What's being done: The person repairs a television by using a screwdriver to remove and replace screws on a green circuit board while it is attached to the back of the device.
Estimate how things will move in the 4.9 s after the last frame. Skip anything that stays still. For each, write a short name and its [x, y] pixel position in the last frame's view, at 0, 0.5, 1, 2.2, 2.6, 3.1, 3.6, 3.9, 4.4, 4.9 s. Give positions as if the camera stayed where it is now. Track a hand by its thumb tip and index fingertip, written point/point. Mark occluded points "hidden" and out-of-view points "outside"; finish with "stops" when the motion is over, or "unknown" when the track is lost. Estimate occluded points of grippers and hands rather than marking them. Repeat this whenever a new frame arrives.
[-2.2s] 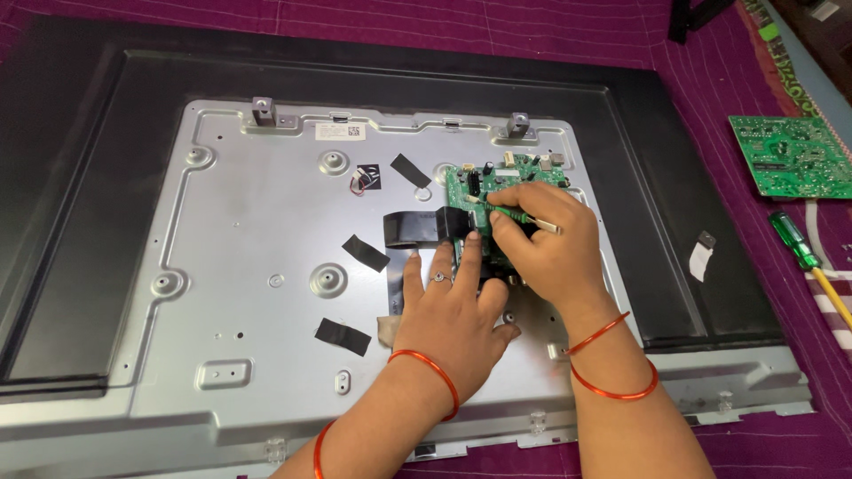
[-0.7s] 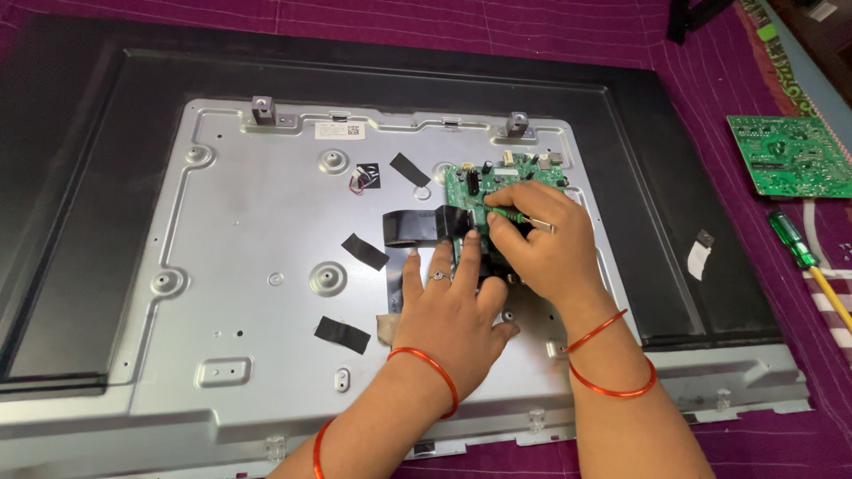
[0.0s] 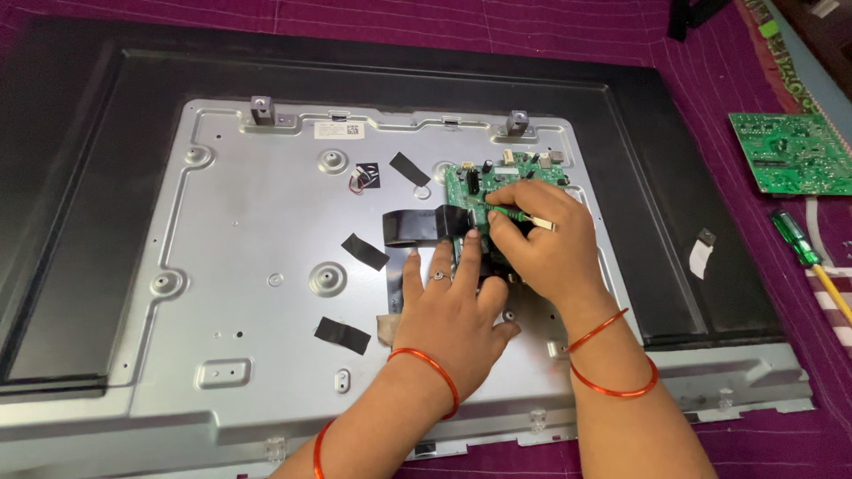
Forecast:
small green tester screwdriver: [514, 214] [512, 214] [513, 215] [497, 208] stops
right hand: [497, 214]/[495, 200] [497, 216]/[494, 199] [499, 215]/[497, 200] [490, 208]/[486, 186] [487, 209]/[482, 191] stops

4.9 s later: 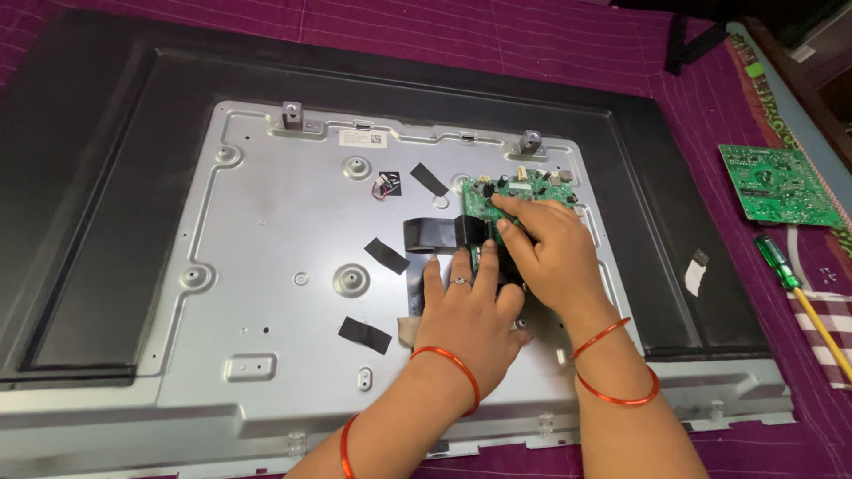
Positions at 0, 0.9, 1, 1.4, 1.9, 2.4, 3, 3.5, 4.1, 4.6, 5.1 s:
small green tester screwdriver: [513, 221] [518, 220] [516, 221] [517, 222] [524, 224] stops
right hand: [503, 222]/[498, 201] [508, 220]/[504, 200] [507, 222]/[502, 203] [508, 221]/[503, 202] [512, 224]/[506, 207] [517, 223]/[511, 209] [516, 221]/[511, 210] [519, 223]/[512, 213] [514, 220]/[509, 208] stops

